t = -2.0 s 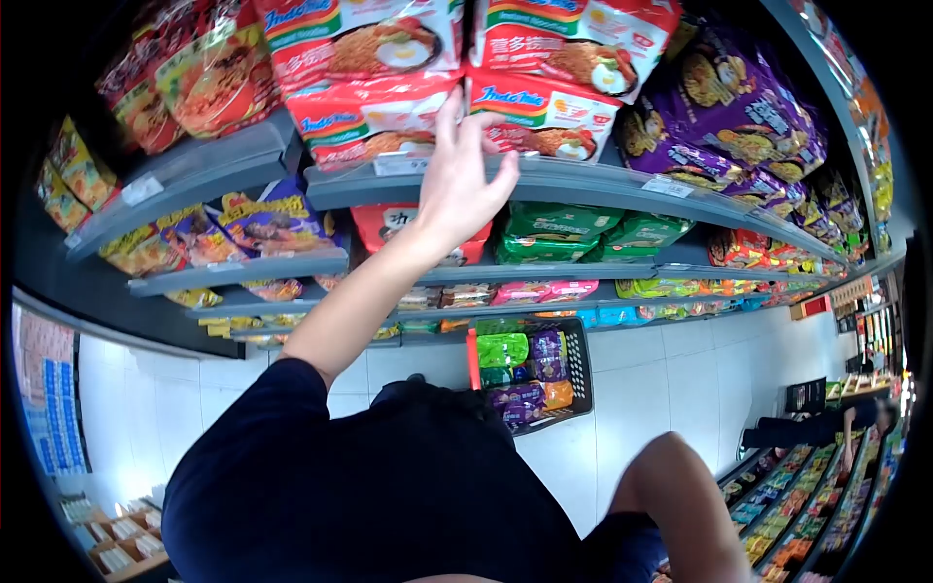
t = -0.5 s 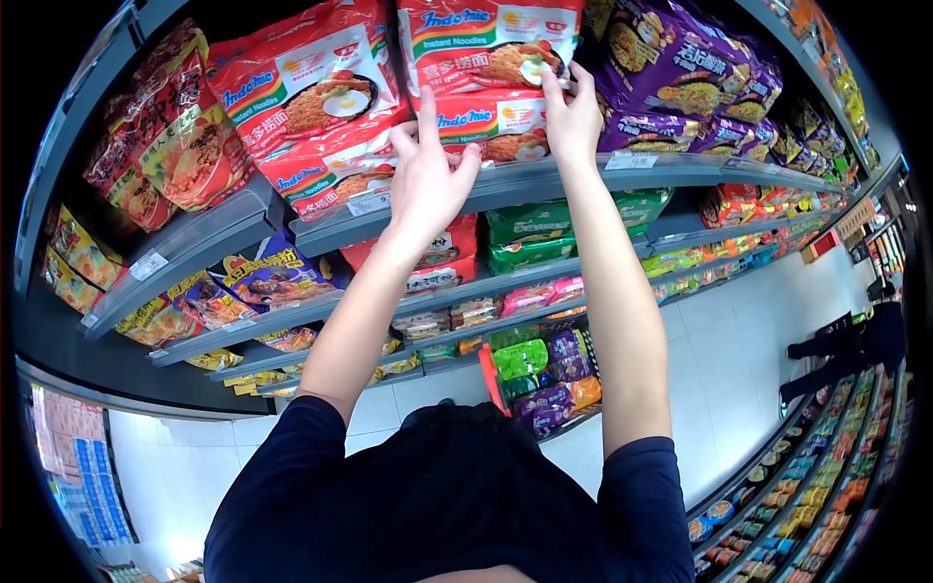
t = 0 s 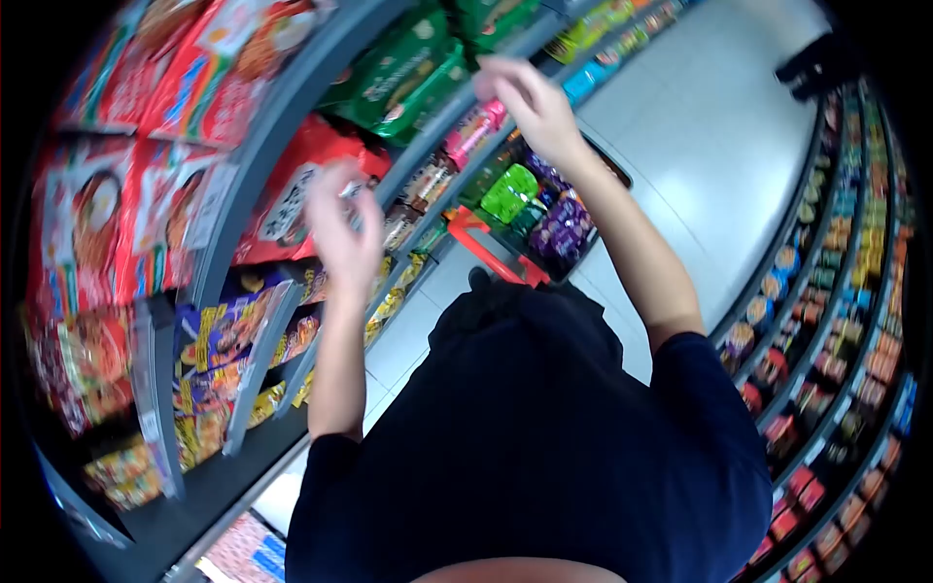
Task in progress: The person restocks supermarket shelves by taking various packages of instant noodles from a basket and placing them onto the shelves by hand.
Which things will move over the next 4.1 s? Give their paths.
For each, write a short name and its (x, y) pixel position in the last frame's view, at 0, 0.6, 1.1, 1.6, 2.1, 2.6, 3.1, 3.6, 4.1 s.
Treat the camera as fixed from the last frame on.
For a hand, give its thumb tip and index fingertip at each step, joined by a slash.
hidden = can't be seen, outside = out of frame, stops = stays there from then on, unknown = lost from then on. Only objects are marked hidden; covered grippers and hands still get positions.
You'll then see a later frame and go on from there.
black shopping basket with red handle: (539, 208) (567, 175) (569, 156) (591, 148) (609, 129) (623, 81) (626, 71) (627, 74) hidden
purple instant noodle multipack: (561, 233) (574, 214) (578, 198) (619, 158) (619, 158) (629, 127) (643, 101) outside hidden
left hand: (366, 189)/(355, 166) (506, 242)/(493, 252) (526, 215)/(515, 223) (562, 175)/(551, 184) (587, 147)/(578, 154) (606, 123)/(600, 125) (622, 109)/(612, 115) (647, 83)/(641, 89) outside
right hand: (495, 86)/(484, 70) (554, 241)/(557, 230) (568, 237)/(571, 231) (598, 216)/(593, 213) (612, 198)/(611, 196) (610, 154)/(626, 166) (639, 121)/(645, 134) (716, 18)/(719, 22) unknown

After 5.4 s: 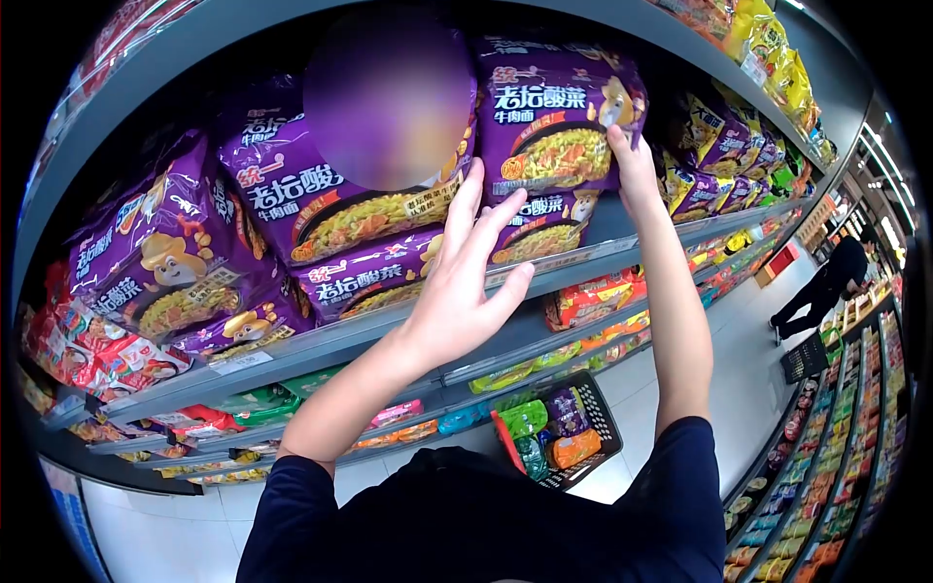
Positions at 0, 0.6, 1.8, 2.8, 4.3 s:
purple instant noodle multipack: (558, 117) (553, 121) (524, 128) stops
left hand: (524, 271)/(524, 198) (437, 417)/(442, 409) (423, 441)/(426, 441) (500, 461)/(494, 462) (510, 450)/(510, 438)
right hand: (611, 124)/(604, 112) (599, 130)/(588, 118) (511, 470)/(524, 463) (523, 492)/(518, 491) (574, 448)/(578, 451)

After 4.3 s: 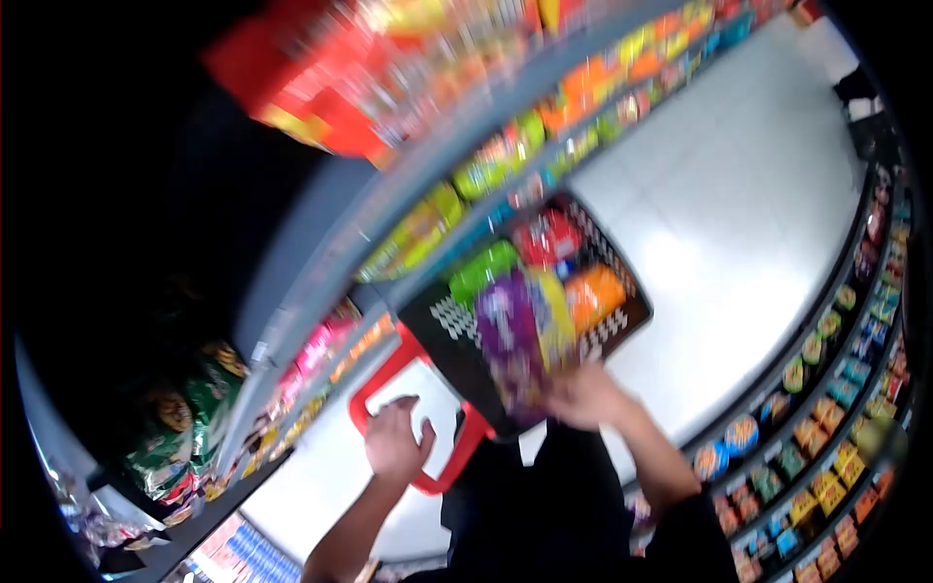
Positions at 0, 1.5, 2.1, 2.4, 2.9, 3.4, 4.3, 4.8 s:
black shopping basket with red handle: (522, 306) hidden (546, 313) stops
purple and yellow instant noodle multipack: (525, 335) (517, 537) (813, 489) (874, 407) hidden hidden hidden hidden
left hand: (422, 423)/(415, 404) (347, 573)/(405, 568) (735, 542)/(750, 506) (871, 393)/(859, 373) unknown
right hand: (544, 399)/(557, 395) outside/(683, 560) unknown

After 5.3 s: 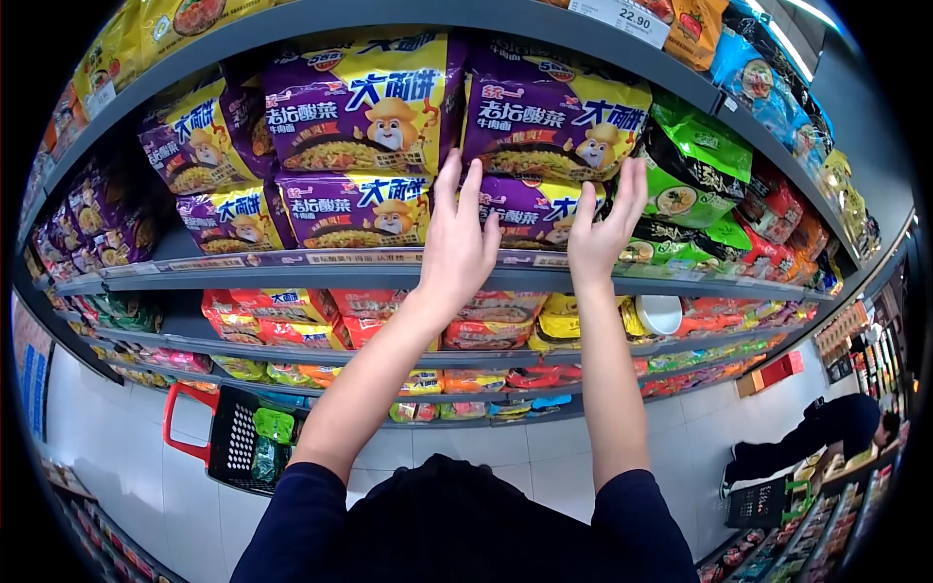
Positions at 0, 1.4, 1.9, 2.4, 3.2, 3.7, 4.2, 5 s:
left hand: (491, 212)/(477, 159) (492, 211)/(492, 160) (483, 190)/(487, 142) (481, 220)/(492, 180) (484, 236)/(489, 188) (435, 335)/(453, 311) (342, 507)/(339, 502) (331, 535)/(330, 531)
right hand: (586, 182)/(630, 156) (588, 193)/(612, 152) (599, 185)/(622, 148) (588, 205)/(615, 163) (526, 164)/(547, 116) (564, 261)/(581, 231) (458, 385)/(450, 366) (393, 405)/(381, 400)

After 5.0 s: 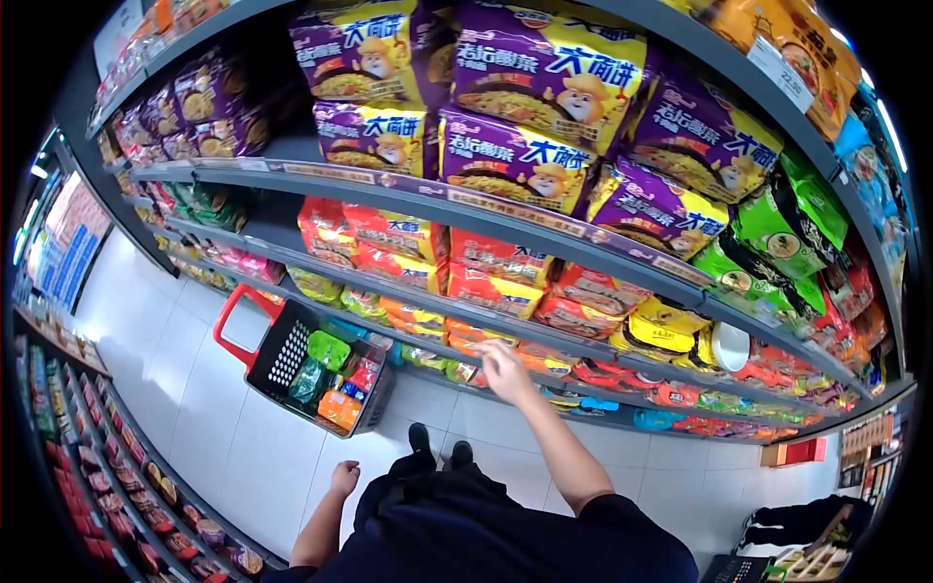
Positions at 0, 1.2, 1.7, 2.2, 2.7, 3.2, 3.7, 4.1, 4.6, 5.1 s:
black shopping basket with red handle: (318, 372) (318, 372) (318, 372) (303, 358) (309, 361) (295, 348) (314, 369) (299, 355) (303, 345) (308, 338)
left hand: (356, 469)/(356, 465) (281, 465)/(282, 468) (238, 412)/(241, 409) (230, 313)/(223, 306) (234, 314)/(231, 313) (235, 318)/(235, 323) (235, 314)/(235, 324) (237, 319)/(237, 324) (240, 318)/(239, 322) (250, 322)/(249, 323)
right hand: (483, 357)/(474, 349) (352, 440)/(348, 430) (351, 417)/(352, 412) (323, 390)/(326, 387) (332, 397)/(336, 399) (290, 383)/(292, 382) (325, 419)/(328, 419) (321, 402)/(325, 402) (296, 391)/(302, 385) (313, 399)/(317, 396)

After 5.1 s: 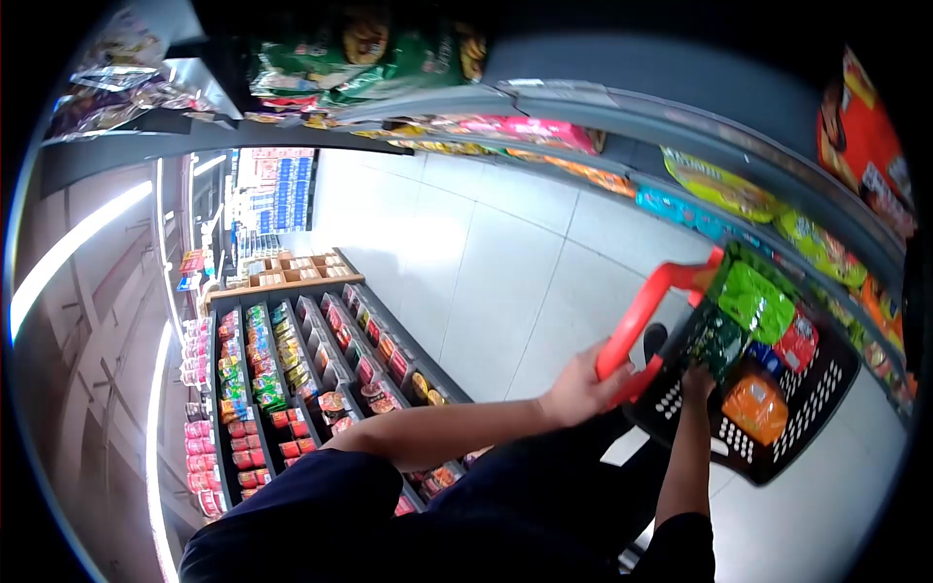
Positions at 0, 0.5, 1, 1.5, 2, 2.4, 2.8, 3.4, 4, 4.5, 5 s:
black shopping basket with red handle: (751, 364) (758, 360) (777, 391) (784, 409) (793, 416) (778, 439) (764, 451) (765, 453) (784, 480) (819, 530) (817, 569)
left hand: (626, 365)/(620, 362) (646, 376)/(643, 364) (675, 392)/(672, 387) (695, 388)/(688, 389) (696, 412)/(687, 405) (686, 427)/(680, 410) (671, 441)/(676, 418) (688, 414)/(690, 406) (738, 470)/(730, 427) (761, 531)/(774, 498) outside
right hand: (685, 368)/(692, 360) (698, 376)/(704, 359) (705, 383)/(711, 376) (716, 380)/(717, 378) (718, 391)/(722, 374) (718, 443)/(720, 433) (723, 523)/(732, 512) (651, 565)/(663, 554) (663, 574)/(670, 564) outside/(740, 564) outside

